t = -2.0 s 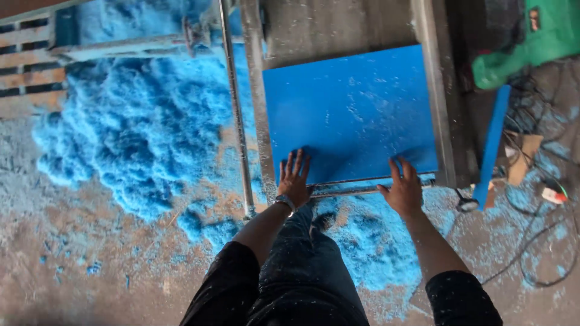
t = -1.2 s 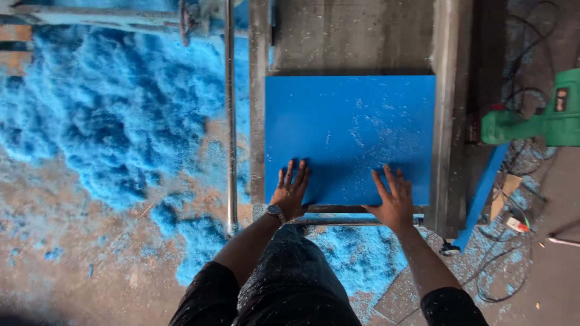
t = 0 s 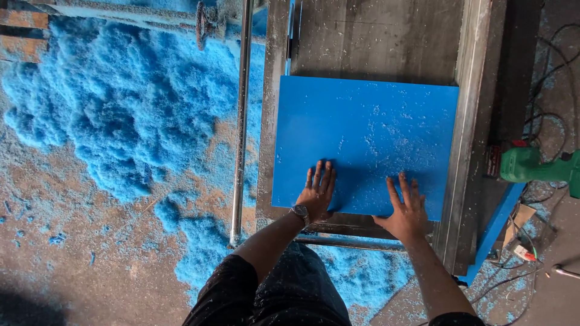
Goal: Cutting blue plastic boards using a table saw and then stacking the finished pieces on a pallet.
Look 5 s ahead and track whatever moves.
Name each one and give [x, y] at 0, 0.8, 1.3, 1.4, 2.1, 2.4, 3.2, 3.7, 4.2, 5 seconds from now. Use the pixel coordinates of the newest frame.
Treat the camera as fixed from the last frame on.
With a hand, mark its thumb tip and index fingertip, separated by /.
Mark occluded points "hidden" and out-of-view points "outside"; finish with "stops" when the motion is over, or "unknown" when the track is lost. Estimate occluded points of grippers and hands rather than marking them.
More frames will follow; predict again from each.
blue plastic board: [365, 148] [365, 144] [353, 136] [352, 136] [359, 134] [361, 132] [362, 127] [361, 126] [354, 121] [351, 112]
left hand: [329, 213]/[333, 169] [333, 210]/[339, 167] [332, 206]/[336, 162] [330, 206]/[335, 161] [333, 203]/[336, 157] [333, 200]/[337, 153] [344, 198]/[344, 149] [345, 198]/[343, 147] [342, 195]/[339, 144] [340, 186]/[337, 135]
right hand: [375, 215]/[387, 179] [373, 213]/[387, 176] [371, 205]/[382, 169] [371, 204]/[381, 169] [371, 203]/[384, 166] [371, 200]/[385, 164] [370, 197]/[386, 160] [370, 196]/[383, 158] [368, 191]/[380, 153] [367, 185]/[378, 144]

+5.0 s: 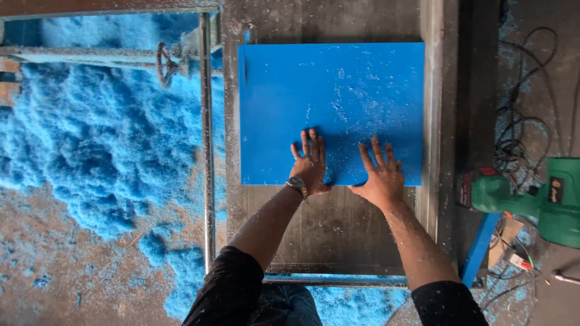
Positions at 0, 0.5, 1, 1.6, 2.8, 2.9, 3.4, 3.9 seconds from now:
blue plastic board: [332, 114] [332, 111] [332, 110] [328, 100] [321, 77] [321, 74] [319, 56] [314, 43]
left hand: [327, 190]/[319, 138] [327, 186]/[322, 132] [329, 185]/[322, 130] [328, 177]/[320, 122] [324, 160]/[314, 104] [325, 160]/[316, 101] [330, 145]/[319, 88] [329, 137]/[314, 77]
right hand: [353, 186]/[361, 145] [353, 184]/[364, 141] [352, 181]/[364, 139] [353, 174]/[363, 130] [348, 183]/[368, 164] stops

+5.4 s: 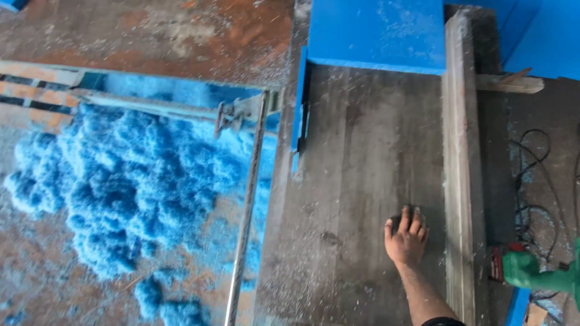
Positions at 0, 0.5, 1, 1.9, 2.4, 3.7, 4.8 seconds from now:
blue plastic board: [377, 33] [377, 33] [377, 33] [377, 33] [377, 33] [377, 33] [352, 52]
thin blue plastic strip: [300, 100] [300, 100] [300, 100] [300, 100] [316, 92] outside hidden
right hand: [389, 225]/[407, 209] [327, 321]/[342, 304] outside [199, 158]/[211, 155] [317, 103]/[328, 112] [197, 177]/[203, 185] [215, 191]/[216, 198]

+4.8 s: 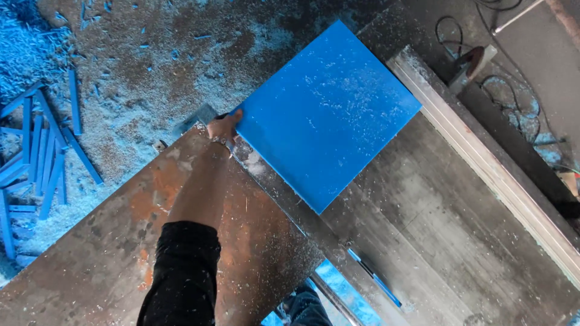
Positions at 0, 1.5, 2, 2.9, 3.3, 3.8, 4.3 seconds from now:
blue plastic board: [328, 113] outside outside outside outside outside outside
left hand: [238, 113]/[233, 119] outside outside outside outside outside outside
right hand: [289, 309]/[293, 311] outside outside outside outside outside outside

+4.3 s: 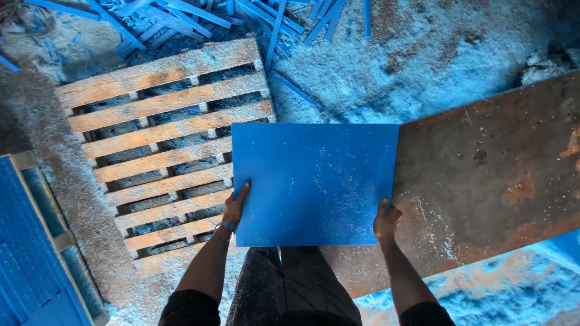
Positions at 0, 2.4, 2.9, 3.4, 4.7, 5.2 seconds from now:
blue plastic board: [314, 184] outside outside outside outside outside
left hand: [253, 185]/[243, 189] outside outside outside outside outside

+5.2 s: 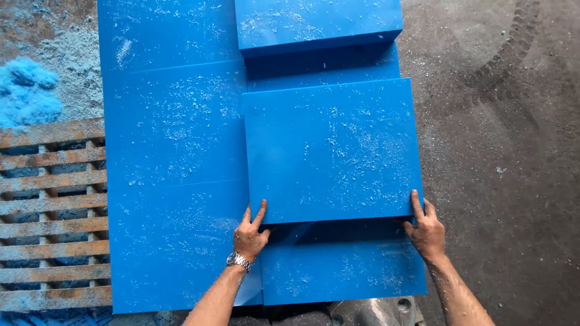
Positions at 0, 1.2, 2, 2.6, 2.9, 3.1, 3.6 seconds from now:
blue plastic board: [332, 150] [324, 111] [447, 122] hidden hidden hidden hidden
small stack of blue plastic boards: [337, 224] [332, 184] [448, 189] hidden hidden hidden hidden
left hand: [266, 229]/[266, 202] [259, 188]/[262, 161] [248, 313]/[245, 308] outside outside outside [18, 262]/[42, 263]
right hand: [406, 224]/[413, 193] [405, 175]/[407, 151] [355, 279]/[366, 262] [334, 307]/[354, 259] unknown

